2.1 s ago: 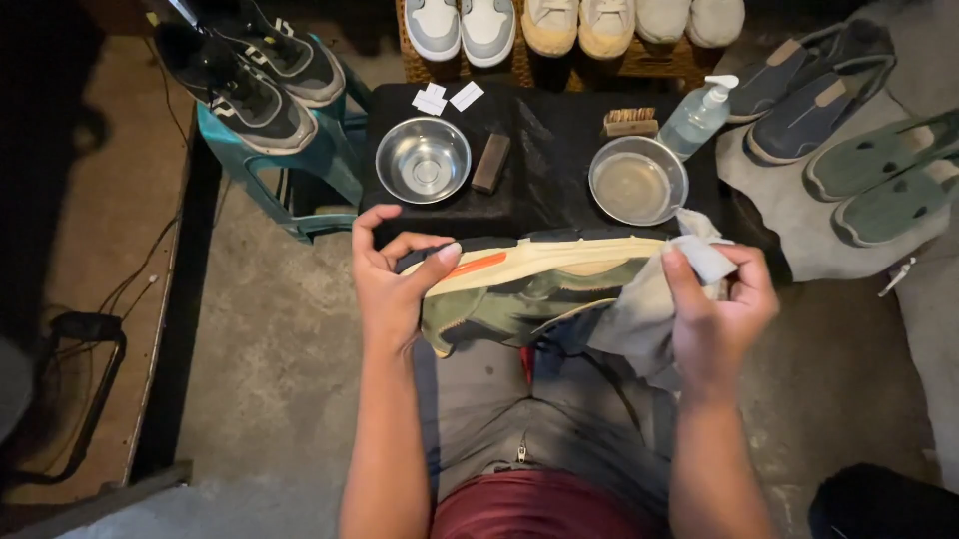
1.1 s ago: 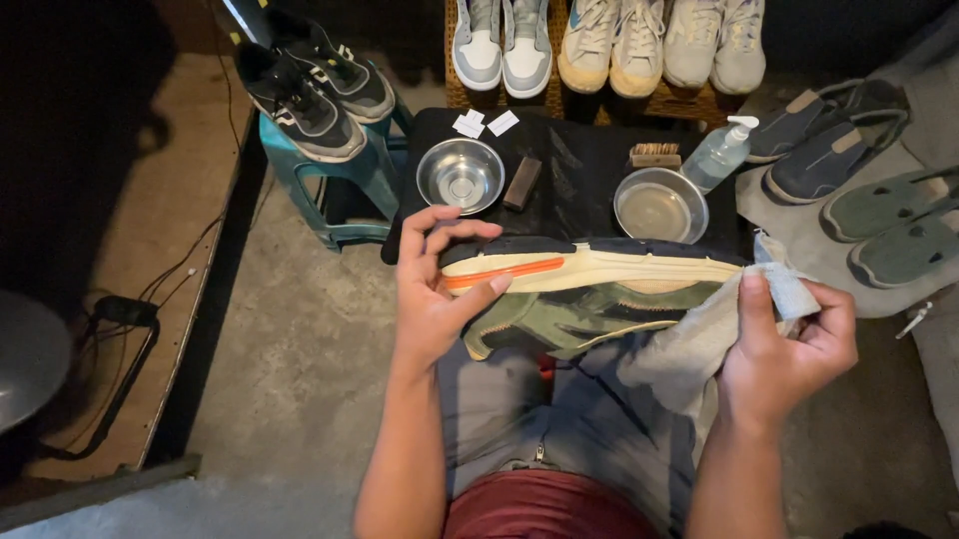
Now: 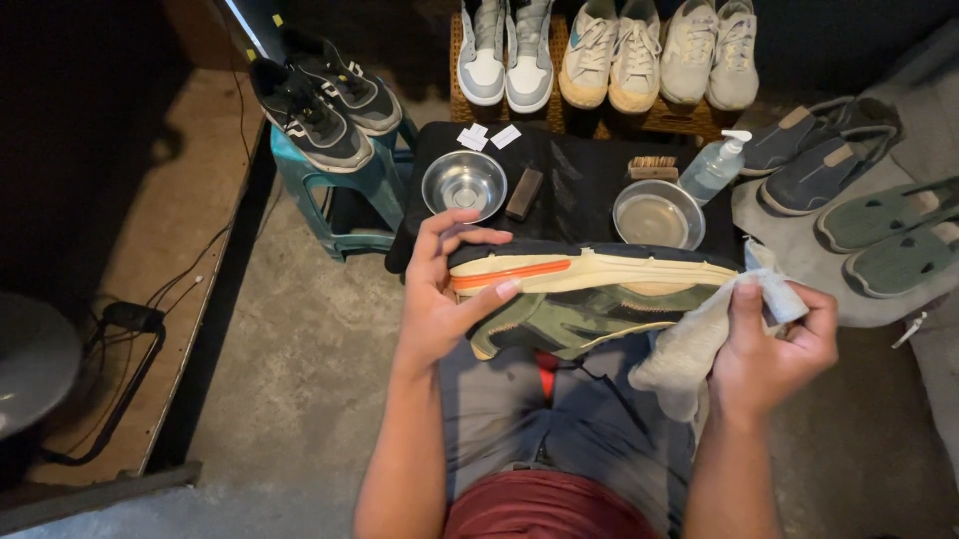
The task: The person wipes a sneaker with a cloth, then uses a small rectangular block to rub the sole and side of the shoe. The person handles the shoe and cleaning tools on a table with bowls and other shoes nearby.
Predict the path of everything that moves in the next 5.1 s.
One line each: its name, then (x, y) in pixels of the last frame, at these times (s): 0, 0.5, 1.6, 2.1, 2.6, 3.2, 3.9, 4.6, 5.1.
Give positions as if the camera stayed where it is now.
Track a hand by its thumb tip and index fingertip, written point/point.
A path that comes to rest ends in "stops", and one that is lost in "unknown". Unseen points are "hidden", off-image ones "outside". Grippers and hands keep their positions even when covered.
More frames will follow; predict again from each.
green sneaker with cream sole and orange stripe: (590, 298) (586, 300) (582, 301) (581, 297) (580, 299) (575, 302) (579, 285) (587, 278) (600, 269)
light gray cloth: (692, 347) (685, 349) (681, 350) (675, 354) (668, 353) (653, 352) (637, 353) (624, 344) (630, 330)
small white rectangular cleaning block: (782, 299) (775, 302) (759, 300) (755, 296) (744, 295) (717, 290) (677, 286) (664, 275) hidden
left hand: (515, 286)/(477, 220) (514, 279)/(481, 225) (514, 281)/(480, 205) (508, 270)/(486, 208) (502, 267)/(488, 218) (530, 274)/(517, 225) (563, 239)/(555, 214) (559, 220)/(562, 188) (556, 223)/(573, 175)
right hand: (748, 276)/(775, 291) (743, 281)/(765, 296) (721, 289)/(751, 292) (714, 284)/(748, 289) (706, 280)/(734, 288) (682, 274)/(700, 284) (654, 279)/(665, 284) (646, 268)/(653, 269) (677, 271)/(733, 230)

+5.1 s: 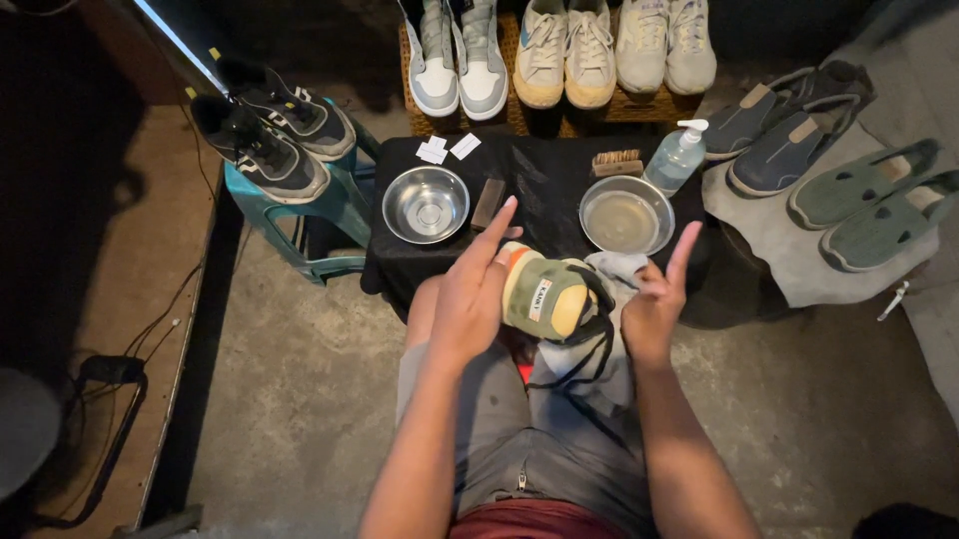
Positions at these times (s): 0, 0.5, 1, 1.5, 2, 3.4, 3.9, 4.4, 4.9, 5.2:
green sneaker with cream sole and orange stripe: (550, 296) (563, 278) (568, 223) (546, 260) hidden hidden hidden hidden (599, 230) hidden
light gray cloth: (599, 344) (645, 288) (567, 328) (577, 333) (600, 323) (602, 315) (613, 317) (608, 314) (633, 286) (641, 304)
left hand: (499, 253)/(511, 201) (517, 241)/(531, 211) (481, 240)/(503, 205) (479, 252)/(514, 192) (525, 255)/(526, 185) (532, 245)/(527, 171) (553, 245)/(541, 169) (540, 230)/(532, 170) (578, 230)/(560, 167) (598, 239)/(569, 165)
right hand: (639, 280)/(694, 230) (689, 270)/(724, 182) (509, 258)/(502, 227) (545, 241)/(535, 209) (551, 227)/(565, 207) (563, 216)/(559, 191) (575, 218)/(575, 191) (571, 217)/(560, 185) (635, 166)/(630, 141) (596, 199)/(596, 185)

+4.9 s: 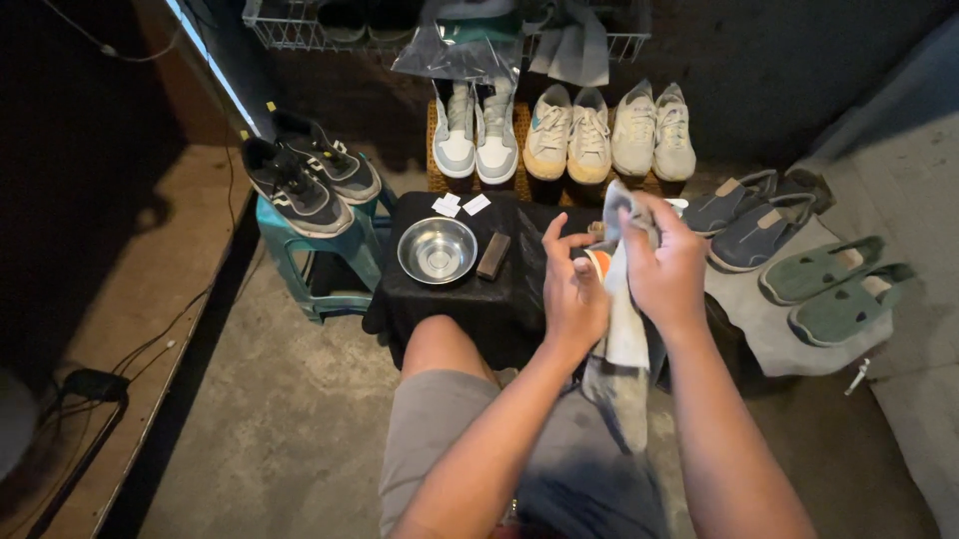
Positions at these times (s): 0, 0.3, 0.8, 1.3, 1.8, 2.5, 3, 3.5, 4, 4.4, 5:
light gray cloth: (623, 322) (629, 339) (611, 334) (600, 337) (608, 319) (610, 328) (608, 339) (613, 337) (600, 336) stops
left hand: (580, 264)/(565, 218) (597, 270)/(573, 216) (556, 259)/(557, 197) (583, 234)/(562, 197) (580, 228)/(566, 202) (564, 234)/(560, 201) (562, 239)/(565, 196) (573, 240)/(583, 209) (559, 232)/(577, 222) (557, 228)/(579, 219) (539, 230)/(550, 203)
right hand: (628, 221)/(624, 201) (594, 245)/(594, 235) (575, 248)/(587, 239) (573, 255)/(576, 230) (577, 254)/(607, 210) (569, 260)/(593, 200) (567, 255)/(575, 200) (571, 254)/(580, 207) (566, 251)/(582, 198) (568, 241)/(577, 200) (578, 249)/(573, 195)

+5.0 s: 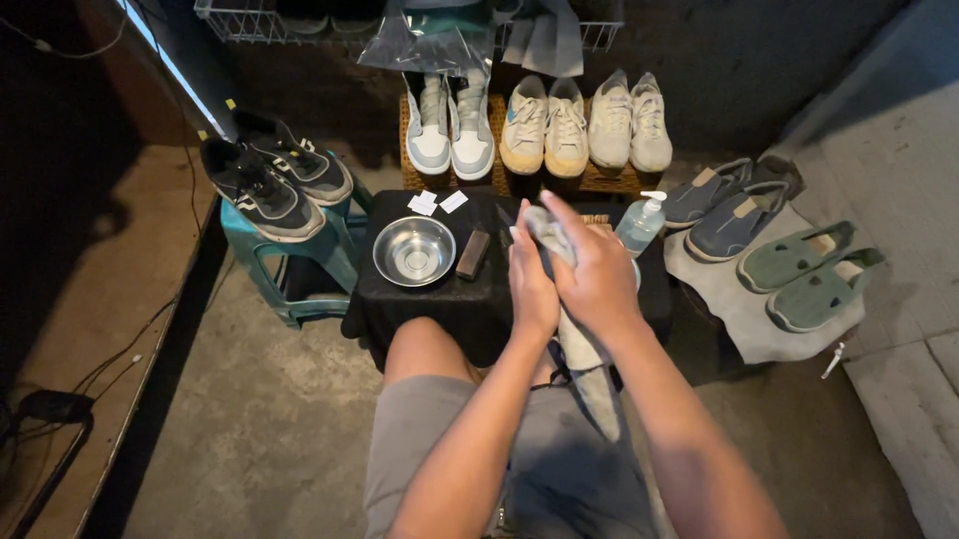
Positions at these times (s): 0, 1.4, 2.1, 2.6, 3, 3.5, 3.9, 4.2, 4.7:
green sneaker with cream sole and orange stripe: hidden (592, 263) (578, 267) (578, 264) (576, 269) (587, 264) (579, 266) (583, 264) (559, 269)
light gray cloth: (578, 338) (561, 304) (572, 311) (566, 328) (567, 344) (575, 360) (564, 342) (554, 312) (540, 342)
small white rectangular cleaning block: hidden hidden (556, 290) (561, 305) (592, 300) (630, 294) (563, 262) hidden hidden
left hand: (514, 233)/(524, 203) (491, 240)/(519, 217) (496, 237)/(534, 218) (526, 228)/(536, 222) (586, 249)/(543, 225) (594, 249)/(569, 230) (527, 238)/(547, 221) (493, 241)/(525, 215) (492, 232)/(509, 218)
right hand: (555, 251)/(548, 195) (547, 293)/(562, 271) (569, 303)/(573, 295) (572, 318)/(574, 310) (571, 346)/(571, 331) (615, 305)/(644, 304) (569, 280)/(615, 240) (559, 300)/(583, 254) (553, 339)/(555, 298)

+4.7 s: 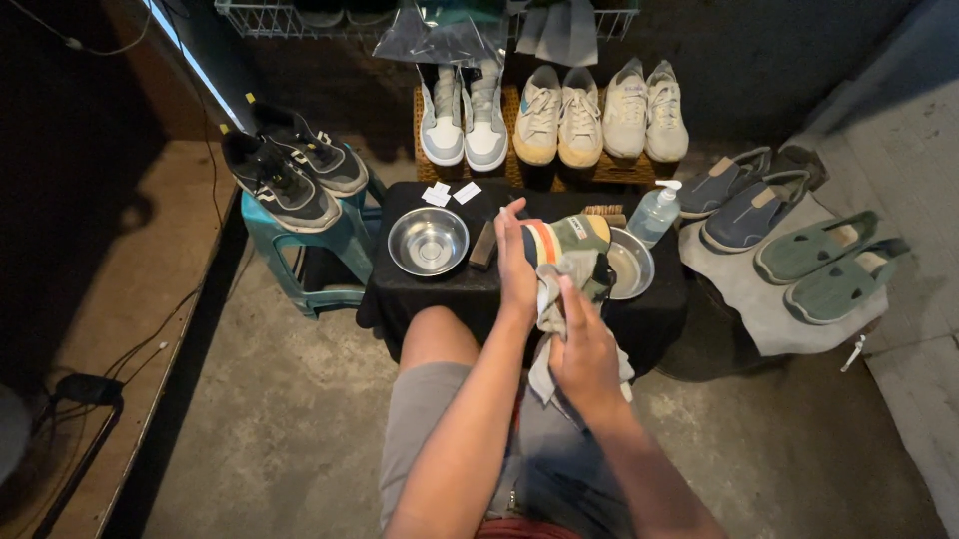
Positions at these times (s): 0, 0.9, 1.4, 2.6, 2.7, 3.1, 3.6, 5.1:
green sneaker with cream sole and orange stripe: (571, 255) (562, 250) (561, 259) (553, 261) (549, 264) (538, 267) (529, 260) (493, 308)
light gray cloth: (551, 326) (564, 320) (557, 332) (553, 330) (553, 336) (553, 340) (526, 291) (545, 359)
left hand: (504, 218)/(522, 204) (503, 214)/(531, 202) (509, 214)/(513, 213) (502, 220)/(507, 222) (504, 219)/(500, 222) (528, 234)/(494, 225) (458, 246)/(489, 237) (468, 285)/(420, 250)
right hand: (564, 324)/(567, 282) (571, 293)/(615, 244) (564, 336)/(572, 298) (557, 331)/(570, 289) (557, 339)/(568, 296) (549, 339)/(581, 300) (529, 316)/(535, 266) (518, 355)/(522, 311)

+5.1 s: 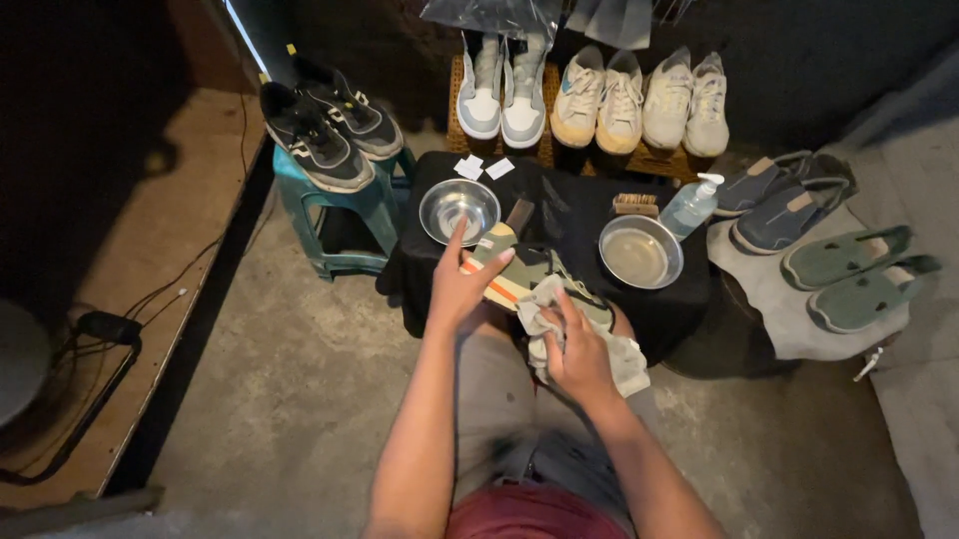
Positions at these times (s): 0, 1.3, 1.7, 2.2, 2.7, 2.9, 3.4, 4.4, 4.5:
green sneaker with cream sole and orange stripe: (532, 281) (541, 285) (561, 293) (561, 299) stops
light gray cloth: (577, 337) (580, 337) (584, 332) (597, 347) (589, 359) (574, 358) (588, 360) (581, 353) (588, 345)
left hand: (511, 256)/(463, 218) (482, 270)/(439, 247) (510, 279)/(461, 267) (509, 297)/(465, 261) (525, 297)/(477, 259) (527, 303)/(484, 260) (513, 288)/(487, 267) (522, 298)/(489, 264) (525, 306)/(487, 266)
right hand: (549, 331)/(560, 288) (498, 324)/(484, 289) (564, 327)/(542, 287) (517, 325)/(505, 306) (573, 335)/(569, 328) (576, 329)/(571, 321) (562, 347)/(548, 329) (607, 345)/(601, 320) (613, 330)/(611, 299)

